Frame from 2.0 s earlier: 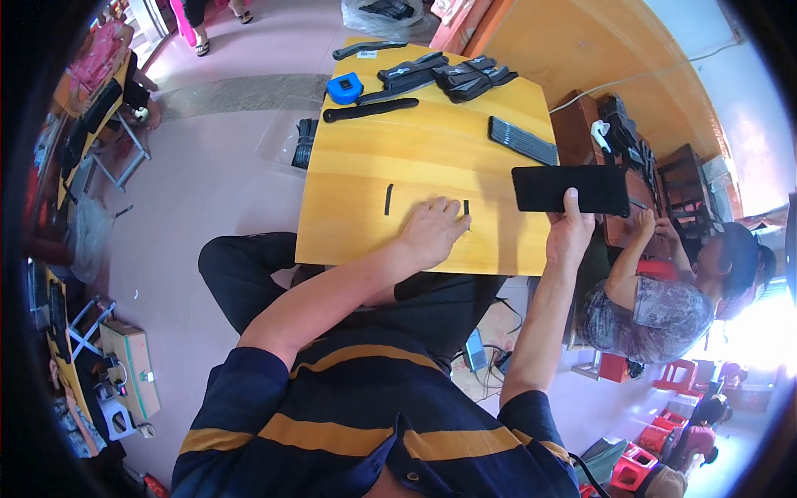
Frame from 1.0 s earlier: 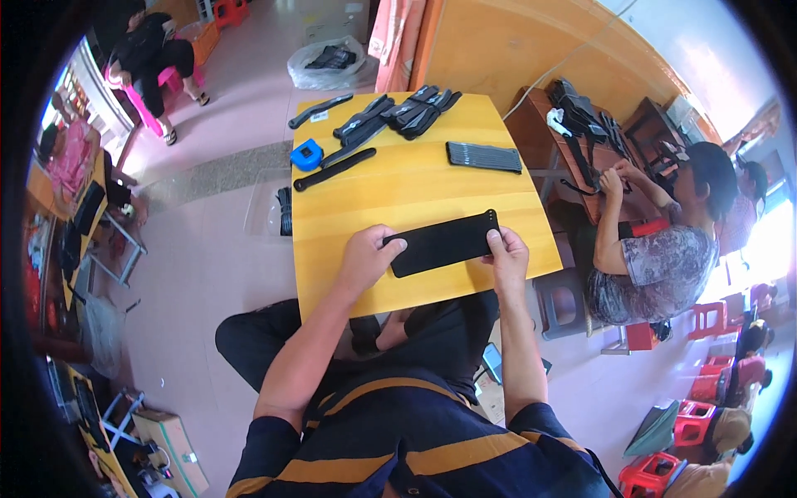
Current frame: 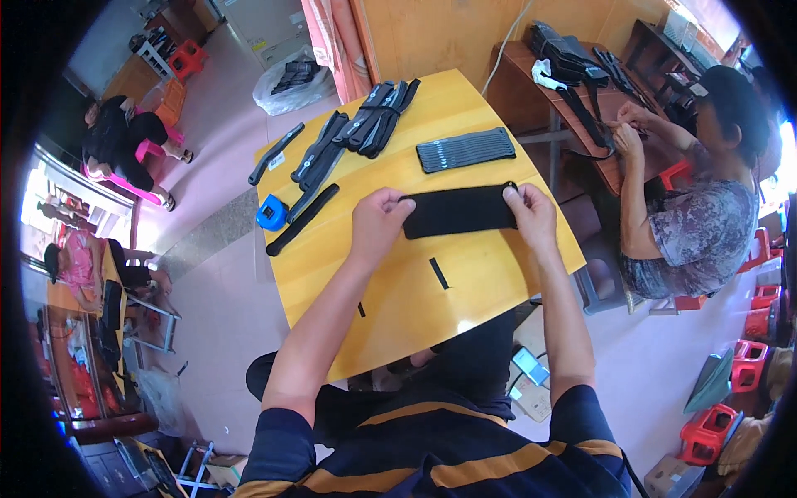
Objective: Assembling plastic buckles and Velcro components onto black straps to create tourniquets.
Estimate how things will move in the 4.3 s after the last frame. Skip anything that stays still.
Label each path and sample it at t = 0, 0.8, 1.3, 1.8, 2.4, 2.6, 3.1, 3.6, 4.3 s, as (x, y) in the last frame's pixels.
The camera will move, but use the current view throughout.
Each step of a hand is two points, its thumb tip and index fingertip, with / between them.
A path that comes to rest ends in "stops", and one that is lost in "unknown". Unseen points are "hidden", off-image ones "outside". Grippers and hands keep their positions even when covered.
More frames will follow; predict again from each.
black smartphone: (460, 210) (463, 149) (459, 151) (462, 149) (462, 159) (463, 158) (466, 161) (465, 158) (453, 167)
bunch of black Velcro straps: (303, 219) (303, 219) (303, 219) (303, 219) (303, 219) (303, 219) (303, 219) (303, 219) (315, 241)
left hand: (409, 204)/(406, 204) (419, 149)/(413, 149) (418, 154)/(410, 150) (480, 174)/(463, 131) (487, 181)/(478, 140) (488, 183)/(479, 142) (492, 180)/(481, 145) (481, 179)/(469, 142) (301, 263)/(294, 249)
right hand: (506, 190)/(517, 207) (505, 131)/(508, 131) (500, 135)/(505, 136) (507, 133)/(509, 133) (495, 132)/(499, 135) (496, 129)/(500, 135) (498, 130)/(501, 134) (498, 132)/(502, 132) (429, 222)/(424, 214)

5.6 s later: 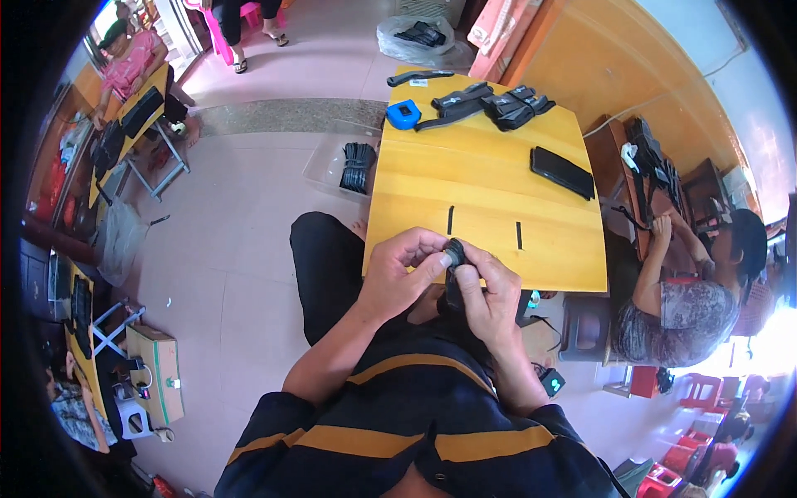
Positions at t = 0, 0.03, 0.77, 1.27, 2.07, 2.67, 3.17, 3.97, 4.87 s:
bunch of black Velcro straps: (453, 274) (456, 275) (473, 281) (477, 286) (464, 281) (457, 283) (455, 287) (454, 290) (467, 296)
left hand: (444, 258)/(446, 246) (447, 260)/(448, 249) (460, 273)/(458, 274) (461, 278)/(460, 279) (446, 273)/(449, 276) (442, 275)/(442, 277) (442, 279)/(439, 281) (447, 270)/(451, 279) (458, 285)/(456, 281)
right hand: (456, 267)/(459, 244) (460, 268)/(462, 246) (473, 275)/(475, 256) (474, 284)/(478, 264) (464, 282)/(466, 264) (456, 284)/(457, 269) (455, 288)/(455, 273) (454, 288)/(457, 270) (467, 282)/(464, 265)

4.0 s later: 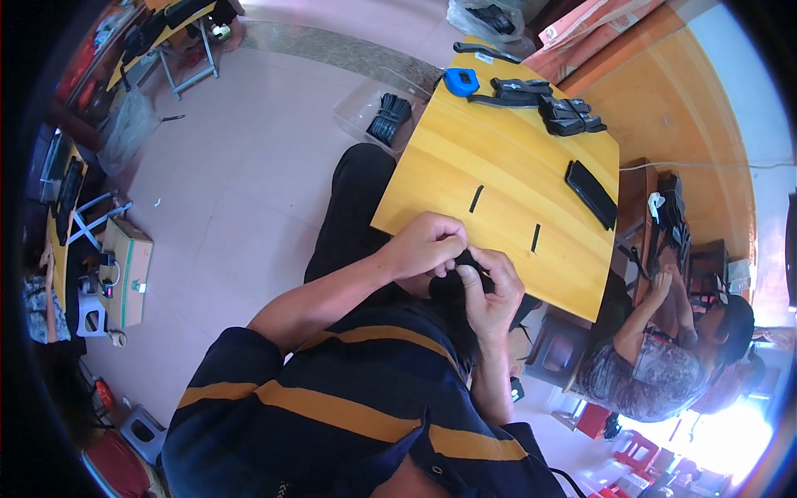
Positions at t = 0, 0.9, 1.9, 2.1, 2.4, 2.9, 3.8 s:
bunch of black Velcro straps: (461, 268) (473, 278) (466, 270) (465, 270) (467, 263) (467, 299) (466, 289)
left hand: (462, 246)/(462, 256) (469, 264)/(468, 260) (457, 266)/(457, 268) (454, 266)/(449, 269) (459, 257)/(451, 259) (466, 282)/(453, 284) (465, 269)/(445, 271)
right hand: (463, 266)/(472, 248) (479, 264)/(481, 246) (469, 267)/(472, 250) (466, 268)/(470, 251) (466, 267)/(471, 249) (471, 269)/(467, 288) (477, 260)/(461, 275)

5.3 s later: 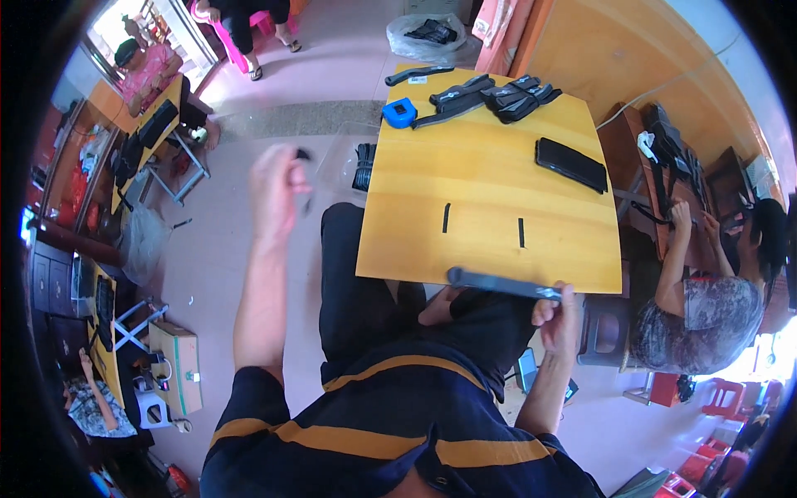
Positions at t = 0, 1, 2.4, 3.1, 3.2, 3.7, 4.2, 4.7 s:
bunch of black Velcro straps: (508, 285) (461, 303) (465, 297) (458, 312) (457, 313) (453, 312) (450, 313) (451, 299)
black Velcro strap with buckle: (304, 172) (420, 140) stops
left hand: (288, 146)/(294, 159) (378, 143)/(369, 150) (454, 292)/(457, 284) (447, 300)/(448, 301) (445, 300)/(447, 300) (444, 305)/(443, 304) (440, 301)/(441, 302) (441, 302)/(435, 304)
right hand: (573, 285)/(553, 287) (531, 290)/(511, 308) (468, 294)/(475, 278) (459, 309)/(466, 297) (459, 310)/(465, 299) (455, 310)/(458, 298) (451, 309)/(451, 298) (451, 303)/(445, 290)

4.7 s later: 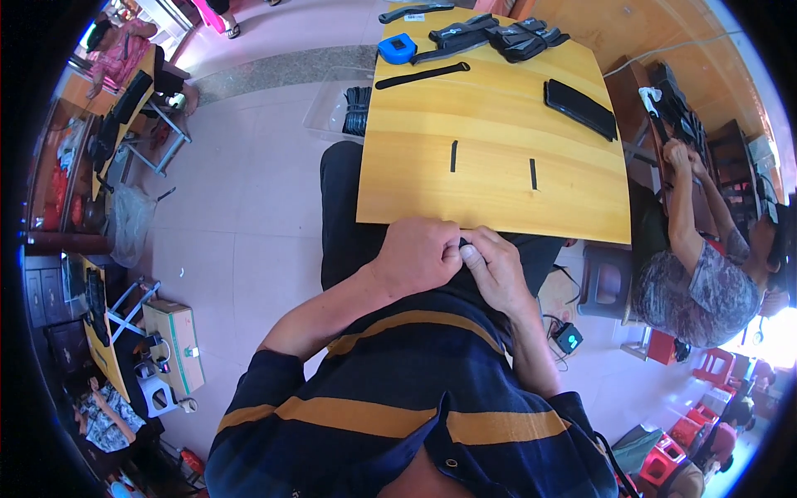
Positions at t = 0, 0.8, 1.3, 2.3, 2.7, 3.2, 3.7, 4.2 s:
bunch of black Velcro straps: (463, 245) (449, 250) (448, 251) (437, 248) (436, 248) (425, 247) (433, 249) (444, 250)
left hand: (453, 249)/(447, 251) (439, 254)/(433, 254) (437, 253)/(433, 253) (430, 253)/(424, 253) (427, 251)/(422, 249) (419, 249)/(414, 249) (427, 254)/(422, 252) (434, 249)/(433, 250)
right hand: (463, 250)/(456, 236) (451, 256)/(443, 243) (450, 257)/(443, 241) (441, 254)/(436, 240) (442, 254)/(437, 239) (433, 259)/(428, 244) (441, 261)/(436, 245) (438, 257)/(439, 244)

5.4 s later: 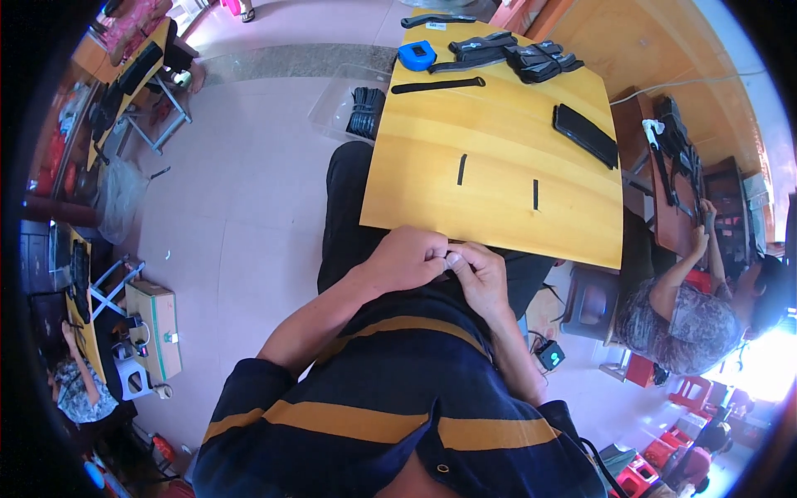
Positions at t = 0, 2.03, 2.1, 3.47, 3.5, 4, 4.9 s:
bunch of black Velcro straps: (448, 259) (540, 261) (539, 264) (499, 242) (499, 243) (492, 260) (482, 281)
black Velcro strap with buckle: hidden (516, 82) (531, 73) (470, 106) stops
left hand: (445, 261)/(430, 261) (481, 49)/(480, 57) (497, 45)/(496, 53) (490, 251)/(497, 232) (488, 254)/(494, 237) (490, 270)/(490, 261) (470, 255)/(468, 258)
right hand: (450, 256)/(444, 250) (592, 270)/(575, 267) (588, 270)/(571, 268) (542, 234)/(511, 235) (543, 234)/(512, 235) (508, 253)/(509, 231) (475, 267)/(482, 253)

